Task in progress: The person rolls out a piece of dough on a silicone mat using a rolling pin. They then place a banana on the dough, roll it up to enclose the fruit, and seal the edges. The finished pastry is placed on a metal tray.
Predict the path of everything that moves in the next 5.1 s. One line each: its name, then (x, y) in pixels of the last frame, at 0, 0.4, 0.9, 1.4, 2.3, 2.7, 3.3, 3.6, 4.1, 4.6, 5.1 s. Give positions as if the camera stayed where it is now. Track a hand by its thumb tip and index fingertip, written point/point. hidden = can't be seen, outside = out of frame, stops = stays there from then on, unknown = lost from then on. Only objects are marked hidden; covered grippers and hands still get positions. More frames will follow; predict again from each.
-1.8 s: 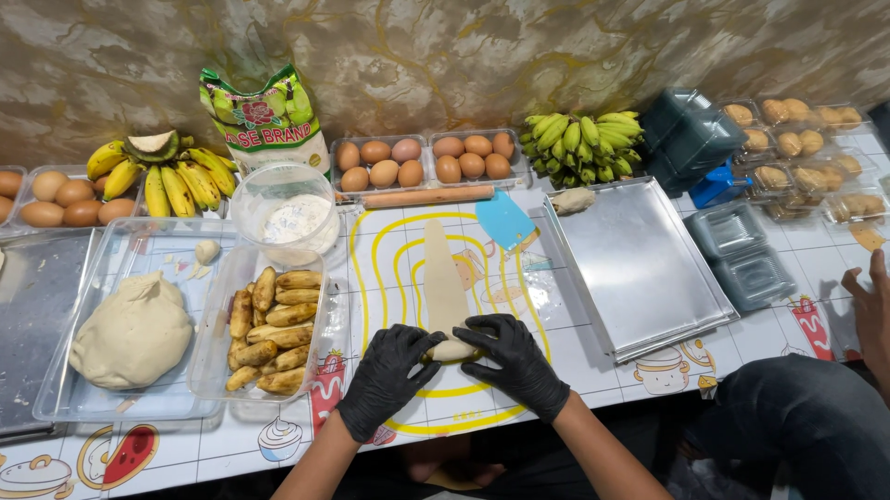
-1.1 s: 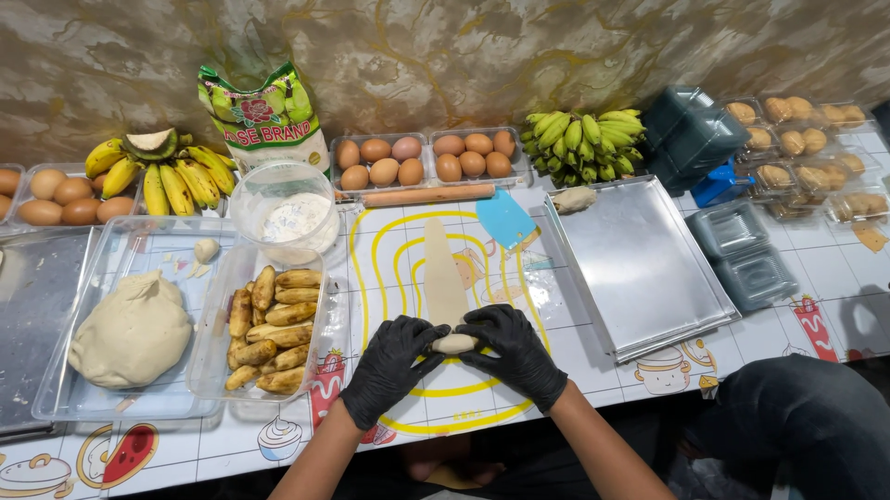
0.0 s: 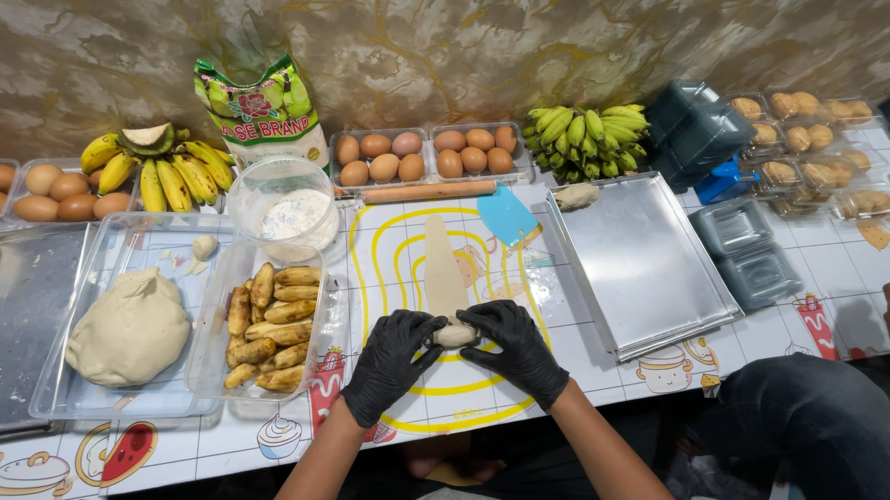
right hand: (461, 350)/(461, 315) (462, 344)/(460, 320) (465, 329)/(459, 320) (463, 345)/(460, 318) (459, 350)/(459, 326) (457, 345)/(460, 325) (451, 345)/(456, 324) (451, 345)/(454, 326) (464, 336)/(456, 325) (460, 350)/(459, 321) (465, 343)/(461, 315)

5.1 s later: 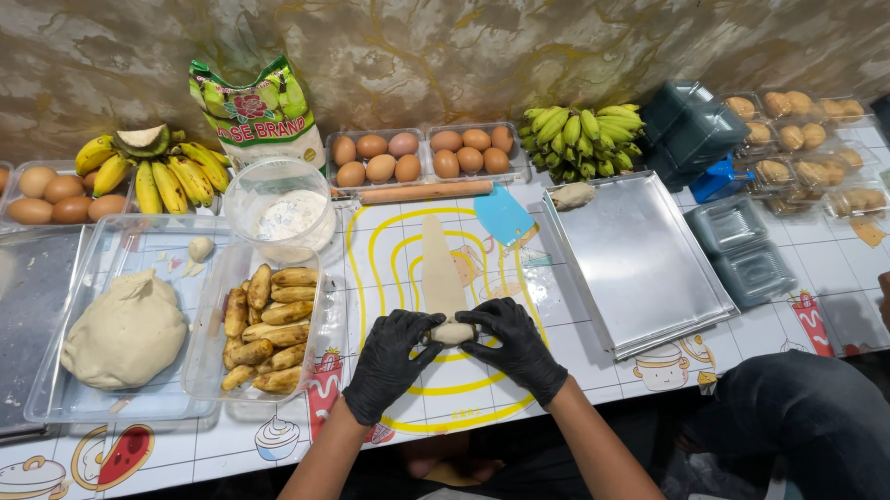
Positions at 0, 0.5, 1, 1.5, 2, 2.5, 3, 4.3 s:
left hand: (443, 344)/(440, 321) (445, 346)/(442, 321) (446, 342)/(443, 318) (440, 340)/(441, 311) (439, 334)/(441, 307) (442, 336)/(442, 300) (440, 328)/(438, 308) (442, 328)/(437, 307)

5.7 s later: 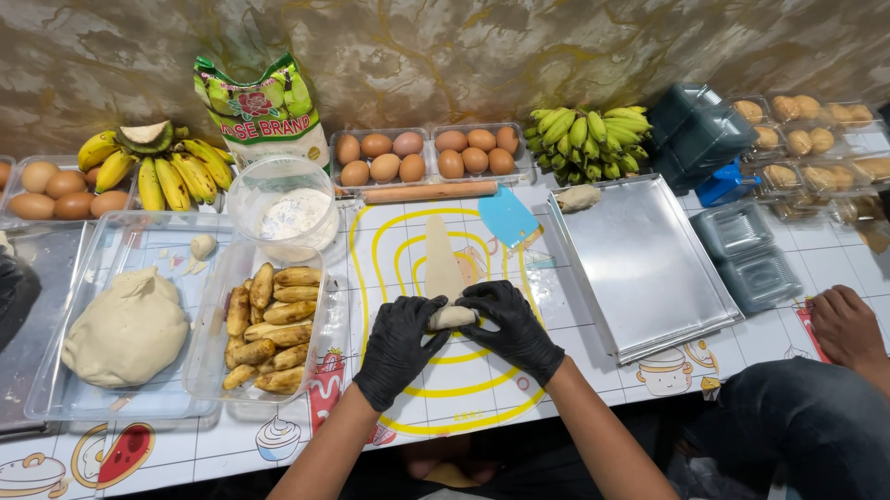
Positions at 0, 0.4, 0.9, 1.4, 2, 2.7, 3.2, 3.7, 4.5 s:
dough-wrapped banana roll: (452, 315) (451, 310) (450, 309) (449, 303) (448, 301) (446, 298) stops
left hand: (449, 332)/(443, 301) (446, 327)/(440, 302) (445, 326)/(439, 297) (440, 318)/(436, 292) (439, 317)/(436, 289) stops
right hand: (462, 325)/(461, 301) (459, 321)/(458, 293) (456, 320)/(454, 286) (458, 314)/(457, 287) (459, 312)/(458, 284) (454, 316)/(448, 282) (460, 308)/(460, 284) (456, 308)/(456, 280) (462, 293)/(458, 279)

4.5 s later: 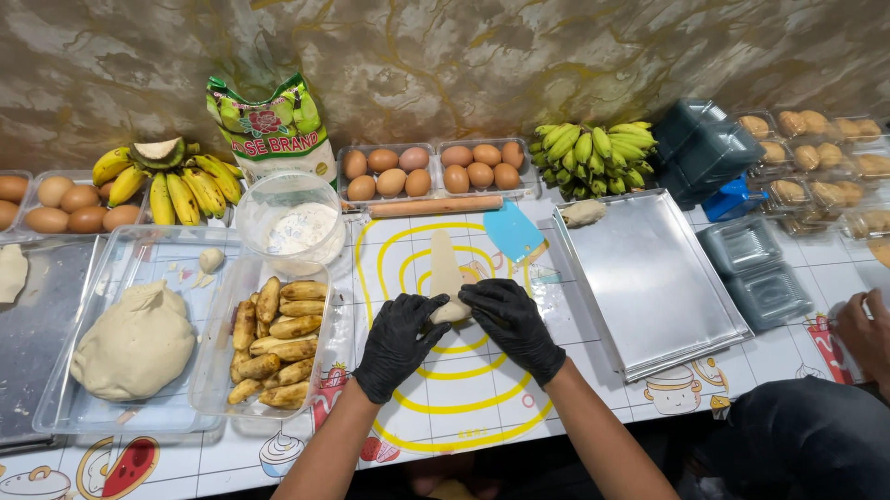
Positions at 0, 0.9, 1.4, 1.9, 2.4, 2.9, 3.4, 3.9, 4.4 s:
left hand: (448, 329)/(445, 298) (439, 322)/(431, 296) (436, 312)/(433, 281) (442, 314)/(441, 284) (442, 310)/(439, 279) (441, 302)/(439, 279) (440, 303)/(441, 278) (440, 308)/(439, 279) (446, 308)/(445, 273)
right hand: (467, 308)/(463, 294) (455, 325)/(453, 289) (458, 318)/(454, 289) (454, 312)/(450, 283) (454, 307)/(451, 279) (454, 309)/(453, 277) (454, 307)/(451, 278) (449, 308)/(449, 276) (455, 302)/(460, 266)

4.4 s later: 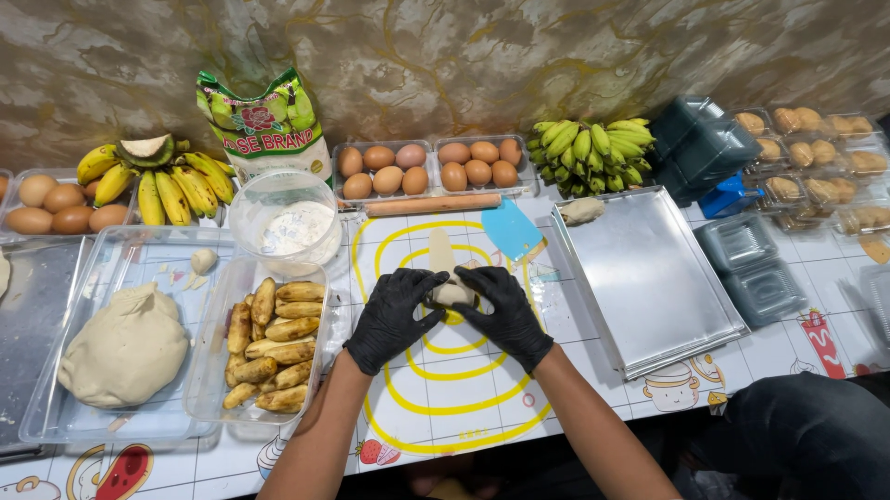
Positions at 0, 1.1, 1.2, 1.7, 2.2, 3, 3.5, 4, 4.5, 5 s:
blue plastic dough scraper: (512, 229) (462, 334) (457, 351) (448, 332) (447, 334) (447, 324) (446, 322) (441, 331) (445, 318) (447, 344)
left hand: (444, 310)/(443, 275) (440, 299)/(451, 276) (439, 297)/(449, 273) stops
right hand: (453, 304)/(458, 268) (492, 344)/(474, 329) (481, 371)/(455, 353) (469, 356)/(445, 335) (468, 360)/(441, 336) (464, 348)/(442, 325) (466, 345)/(440, 322) (460, 354)/(436, 335) (462, 338)/(441, 316) (469, 371)/(442, 347)

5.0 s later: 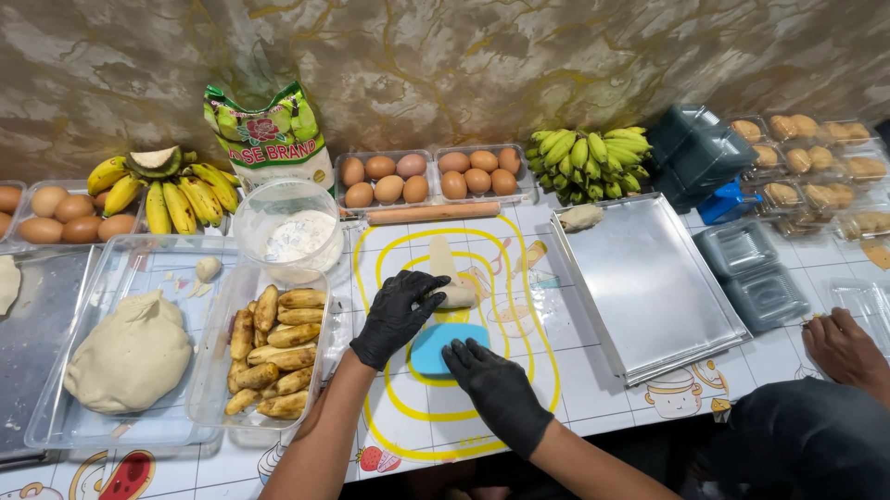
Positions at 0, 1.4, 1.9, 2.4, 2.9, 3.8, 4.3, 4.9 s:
dough-wrapped banana roll: (451, 296) (449, 283) (449, 281) (450, 272) (453, 258) (459, 248) (463, 254) (462, 256)
blue plastic dough scraper: (449, 349) (502, 341) stops
left hand: (440, 295)/(447, 279) (415, 287)/(428, 262) (417, 284)/(429, 260) (413, 280)/(424, 258) (414, 279)/(424, 258) (417, 277)/(422, 256) (455, 274)/(443, 261) (446, 268)/(441, 266)
right hand: (471, 376)/(445, 352) (454, 296)/(449, 266) (449, 294)/(448, 264) (451, 289)/(445, 254) (455, 265)/(449, 239) (461, 242)/(454, 234) (460, 258)/(458, 234) (451, 274)/(450, 236)

